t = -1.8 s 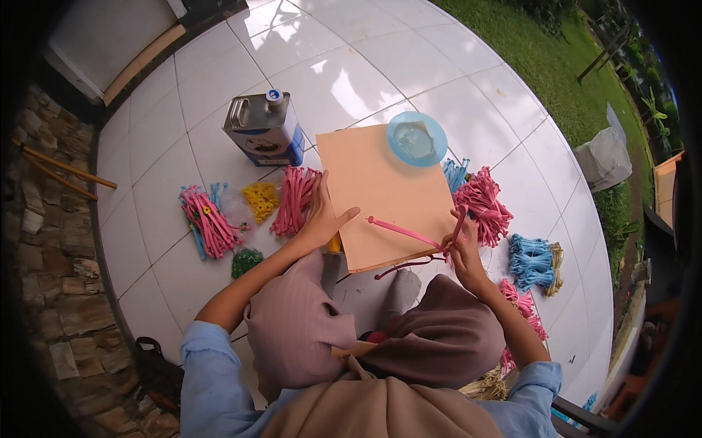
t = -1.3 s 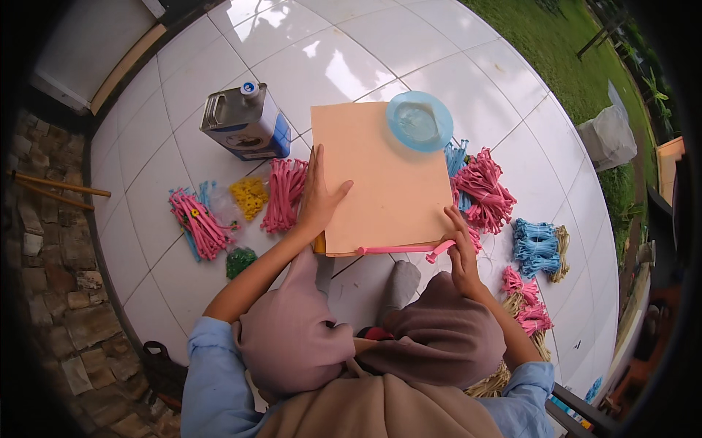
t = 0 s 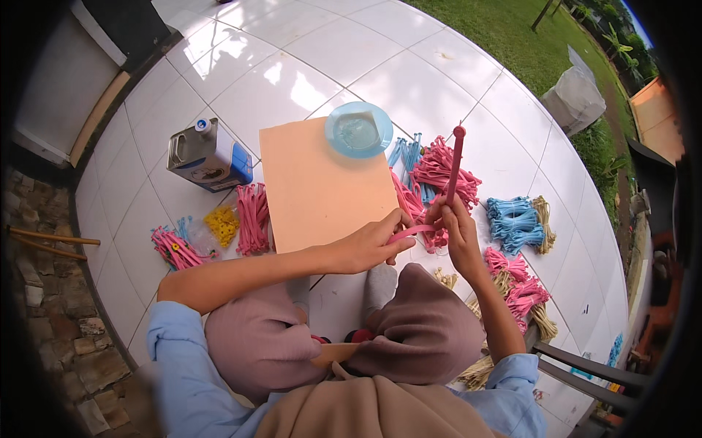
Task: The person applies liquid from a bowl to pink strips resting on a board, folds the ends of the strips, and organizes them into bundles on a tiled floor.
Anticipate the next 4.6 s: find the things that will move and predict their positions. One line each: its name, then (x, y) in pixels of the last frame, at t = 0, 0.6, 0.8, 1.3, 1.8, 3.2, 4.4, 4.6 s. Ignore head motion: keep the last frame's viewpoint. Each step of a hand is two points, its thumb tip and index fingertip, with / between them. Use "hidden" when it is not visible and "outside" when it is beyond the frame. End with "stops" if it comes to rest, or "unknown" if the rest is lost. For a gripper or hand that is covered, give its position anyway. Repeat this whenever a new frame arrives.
pink plastic sandal straps: (435, 226) (399, 176) (392, 172) (393, 172) (394, 174) (383, 175) (374, 177) (386, 176)
left hand: (411, 238)/(406, 228) (356, 188)/(350, 184) (349, 189)/(350, 181) (347, 191)/(354, 182) (347, 191)/(355, 181) stops
right hand: (443, 206)/(433, 207) (403, 162)/(407, 155) (396, 156)/(401, 148) (398, 156)/(399, 150) (397, 153)/(397, 151) (391, 150)/(370, 140) (400, 179)/(383, 172) (400, 166)/(409, 151)

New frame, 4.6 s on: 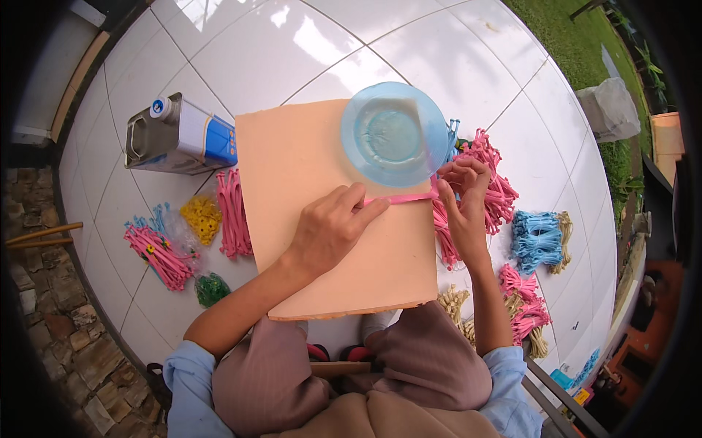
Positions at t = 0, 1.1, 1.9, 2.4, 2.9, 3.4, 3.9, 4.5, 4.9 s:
pink plastic sandal straps: (420, 197) (367, 295) outside outside hidden (571, 368) (560, 283) (435, 195) (421, 185)
left hand: (365, 213)/(383, 202) (382, 339)/(428, 387) (293, 401)/(276, 411) unknown
right hand: (440, 183)/(455, 163) (424, 387)/(518, 82) unknown

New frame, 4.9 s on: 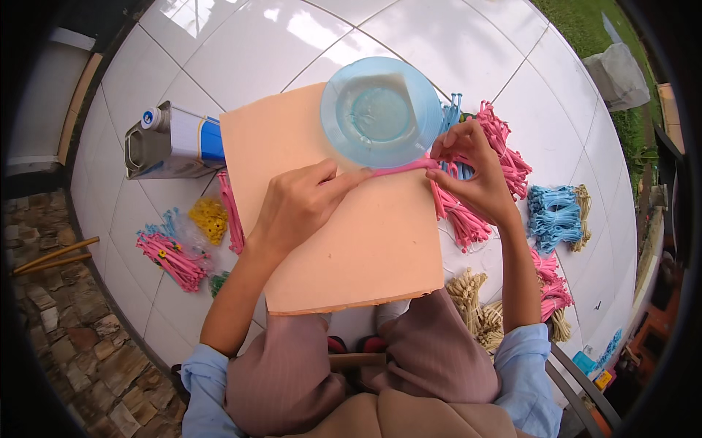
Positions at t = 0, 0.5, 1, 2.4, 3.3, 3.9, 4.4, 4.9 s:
pink plastic sandal straps: (418, 165) (418, 167) (403, 170) (516, 261) (234, 212) hidden hidden hidden
left hand: (349, 190)/(369, 169) (347, 193)/(366, 172) (354, 191)/(370, 171) (400, 263)/(403, 256) (221, 213)/(234, 215) (96, 231)/(119, 192) (492, 211)/(485, 191) (431, 202)/(423, 184)
right hand: (429, 174)/(446, 144) (427, 189)/(439, 159) (440, 189)/(405, 167) (534, 280)/(578, 229) (240, 217)/(247, 188) (133, 259)/(132, 165) (505, 191)/(505, 182) (435, 206)/(445, 191)

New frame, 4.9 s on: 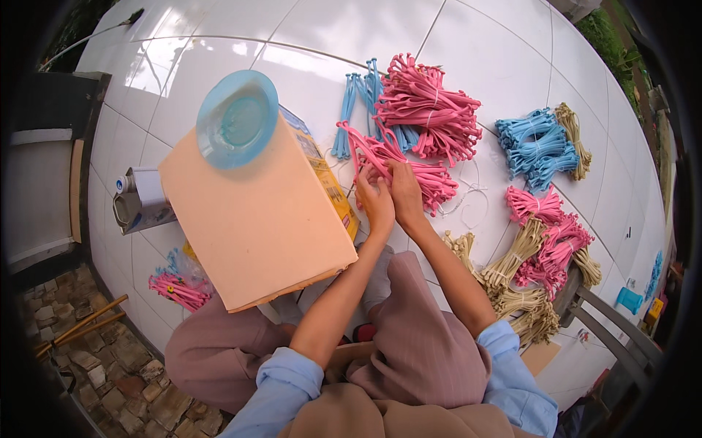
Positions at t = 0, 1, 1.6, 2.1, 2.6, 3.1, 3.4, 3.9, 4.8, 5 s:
pink plastic sandal straps: (371, 160) hidden (93, 268) (116, 302) (74, 303) (118, 322) (116, 312) (130, 316) (143, 409) hidden
left hand: (381, 177)/(368, 162) (91, 315)/(57, 310) (120, 293)/(110, 280) (90, 283)/(94, 286) (73, 312)/(97, 307) (126, 315)/(131, 310) (107, 317)/(113, 304) (108, 313)/(134, 306) (72, 357)/(70, 348) (102, 397)/(87, 386)

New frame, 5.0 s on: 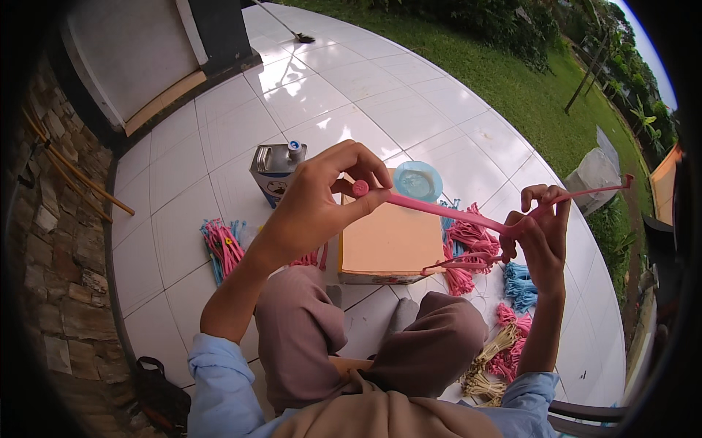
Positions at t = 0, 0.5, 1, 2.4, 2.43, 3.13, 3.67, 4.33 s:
pink plastic sandal straps: (499, 229) (449, 225) (439, 222) (435, 223) stops
left hand: (384, 198)/(381, 183) (389, 226)/(410, 221) (382, 224)/(403, 222) (393, 229)/(407, 221) (394, 230)/(409, 222) (394, 227)/(414, 222) (396, 233)/(412, 225) (397, 233)/(414, 225)
right hand: (525, 215)/(542, 195) (456, 220)/(461, 208) (448, 219)/(455, 205) (438, 214)/(442, 199) (438, 214)/(442, 199) (438, 214)/(444, 200) (438, 204)/(444, 186) (431, 202)/(429, 192)

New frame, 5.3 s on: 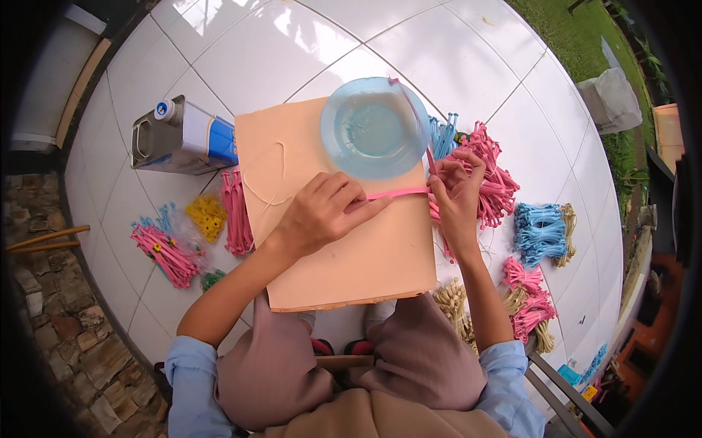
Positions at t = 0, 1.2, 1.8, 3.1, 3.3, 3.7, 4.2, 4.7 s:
pink plastic sandal straps: (421, 189) (260, 314) (233, 378) (444, 227) (426, 201) (413, 180) stops
left hand: (355, 208)/(383, 197) (205, 324)/(194, 335) (223, 363)/(206, 342) (376, 227)/(363, 208) (364, 210)/(359, 200) (355, 203)/(364, 191) (347, 189)/(353, 180) (348, 191)/(355, 181)
right hand: (432, 180)/(453, 154) (224, 260)/(225, 164) outside/(489, 151) (464, 250)/(454, 177) (450, 214)/(452, 161) (436, 182)/(437, 144) (429, 181)/(439, 142) (429, 191)/(444, 155)

